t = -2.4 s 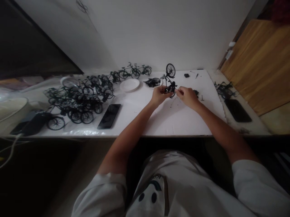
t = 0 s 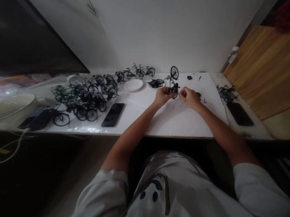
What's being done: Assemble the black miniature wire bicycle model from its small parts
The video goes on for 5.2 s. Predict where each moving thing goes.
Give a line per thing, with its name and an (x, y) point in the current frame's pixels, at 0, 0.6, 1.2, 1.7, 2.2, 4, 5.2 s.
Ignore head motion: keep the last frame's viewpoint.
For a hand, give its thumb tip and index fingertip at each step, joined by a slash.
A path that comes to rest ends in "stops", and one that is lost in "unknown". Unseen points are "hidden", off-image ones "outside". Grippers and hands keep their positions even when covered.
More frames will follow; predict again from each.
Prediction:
black miniature bicycle model: (173, 83) (173, 83) (174, 83) (173, 83) (174, 83) (176, 85) (176, 90)

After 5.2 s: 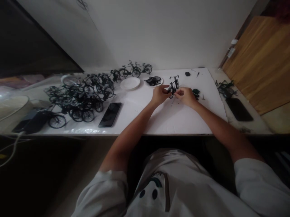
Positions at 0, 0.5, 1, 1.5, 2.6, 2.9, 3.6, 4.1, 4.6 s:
left hand: (171, 94)/(170, 87) (171, 94)/(170, 86) (171, 94)/(170, 86) (171, 94)/(170, 86) (169, 95)/(168, 88) (168, 96)/(167, 91) (171, 97)/(169, 95) stops

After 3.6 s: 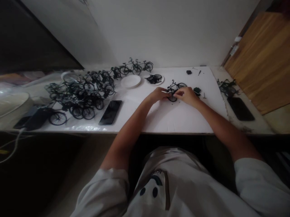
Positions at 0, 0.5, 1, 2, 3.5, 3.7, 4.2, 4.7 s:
black miniature bicycle model: (175, 90) (175, 90) (175, 89) (174, 88) (175, 93) (173, 92) (169, 79) (173, 76)
black miniature spoked wheel: (173, 97) (173, 96) (173, 95) (173, 94) (181, 83) (182, 84) stops
left hand: (172, 95)/(170, 93) (172, 95)/(171, 93) (172, 94)/(171, 92) (171, 92)/(171, 92) (172, 89)/(171, 93) (171, 89)/(171, 92) (168, 80)/(167, 84) (171, 79)/(169, 83)
right hand: (174, 95)/(174, 96) (173, 96)/(174, 96) (174, 95)/(173, 96) (172, 101)/(173, 96) (177, 85)/(180, 83) (179, 83)/(181, 82) (183, 81)/(181, 82) (179, 85)/(183, 81)

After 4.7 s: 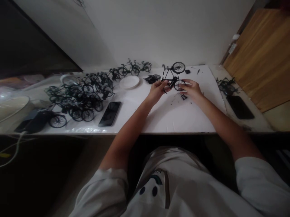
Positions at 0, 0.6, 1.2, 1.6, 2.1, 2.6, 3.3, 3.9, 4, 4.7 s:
black miniature spoked wheel: (180, 86) (177, 87) (176, 87) (178, 87) (177, 87) (175, 88) (173, 87) (173, 87) stops
left hand: (169, 79)/(167, 83) (171, 81)/(168, 85) (171, 82)/(169, 85) (171, 82)/(168, 85) (170, 81)/(166, 83) (169, 81)/(167, 84) (170, 83)/(167, 83) (172, 85)/(170, 84) stops
right hand: (178, 84)/(182, 80) (179, 79)/(179, 83) (175, 86)/(178, 83) (177, 86)/(180, 83) (176, 85)/(180, 82) (173, 87)/(177, 83) stops

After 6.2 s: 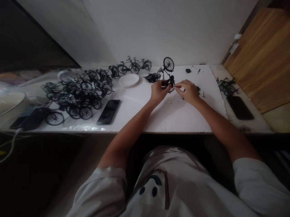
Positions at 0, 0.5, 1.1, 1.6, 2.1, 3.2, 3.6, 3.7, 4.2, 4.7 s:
right hand: (174, 88)/(173, 88) (175, 86)/(173, 86) (176, 86)/(174, 86) (176, 86)/(173, 85) (175, 86)/(173, 85) (176, 86)/(177, 88) (176, 85)/(178, 91) (176, 84)/(179, 92) (174, 85)/(175, 87) (177, 85)/(177, 88)

